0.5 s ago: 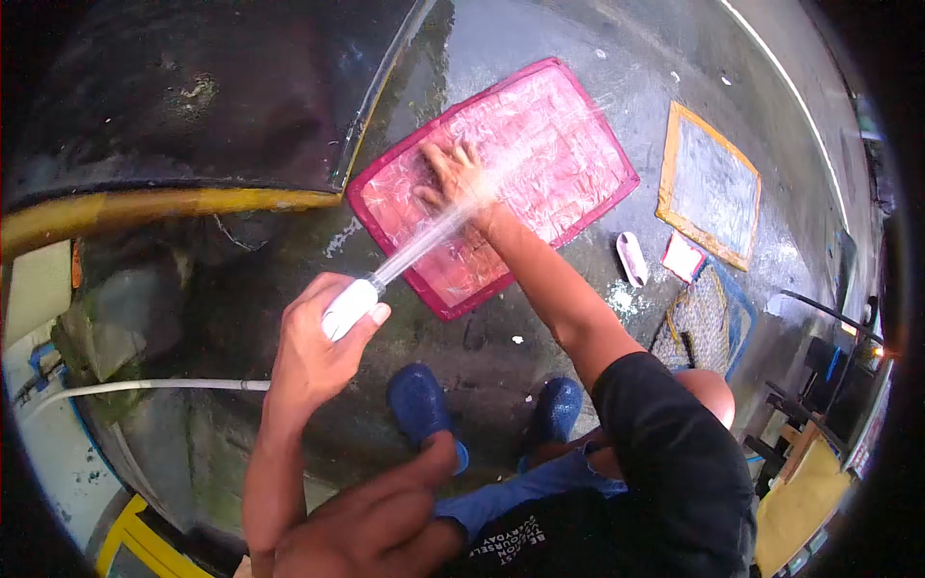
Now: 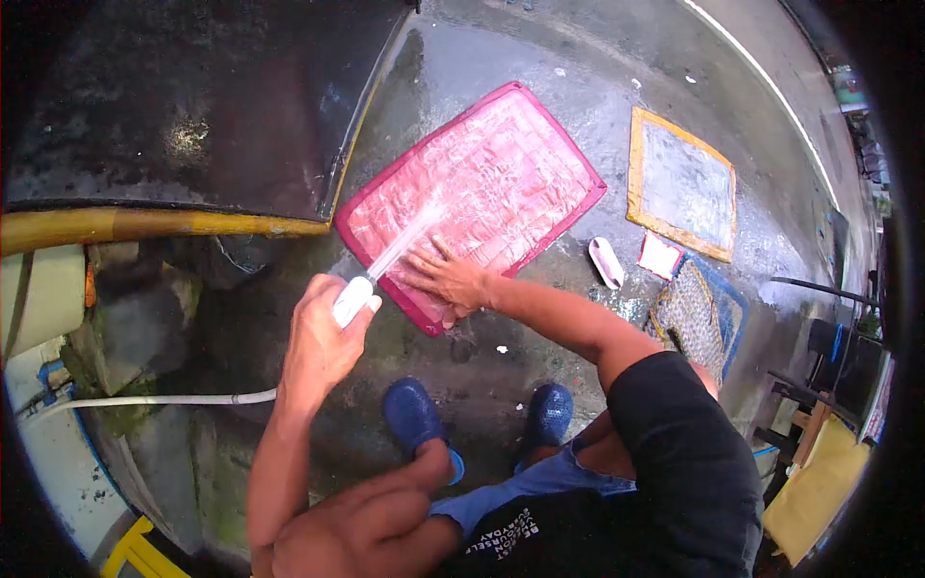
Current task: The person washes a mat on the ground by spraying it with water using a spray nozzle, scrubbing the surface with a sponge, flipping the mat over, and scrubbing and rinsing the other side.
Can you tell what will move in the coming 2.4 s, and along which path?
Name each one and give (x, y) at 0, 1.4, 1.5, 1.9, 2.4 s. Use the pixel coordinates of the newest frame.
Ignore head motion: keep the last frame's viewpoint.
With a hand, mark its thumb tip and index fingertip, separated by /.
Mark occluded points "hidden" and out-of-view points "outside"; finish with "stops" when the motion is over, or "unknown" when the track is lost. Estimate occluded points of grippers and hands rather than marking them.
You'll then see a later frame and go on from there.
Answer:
pink mat with dark pink border: (471, 199) (500, 165) stops
right hand: (450, 326)/(400, 276) (432, 185)/(466, 149) (449, 195)/(476, 157) (431, 165)/(443, 127) (425, 201)/(427, 174)

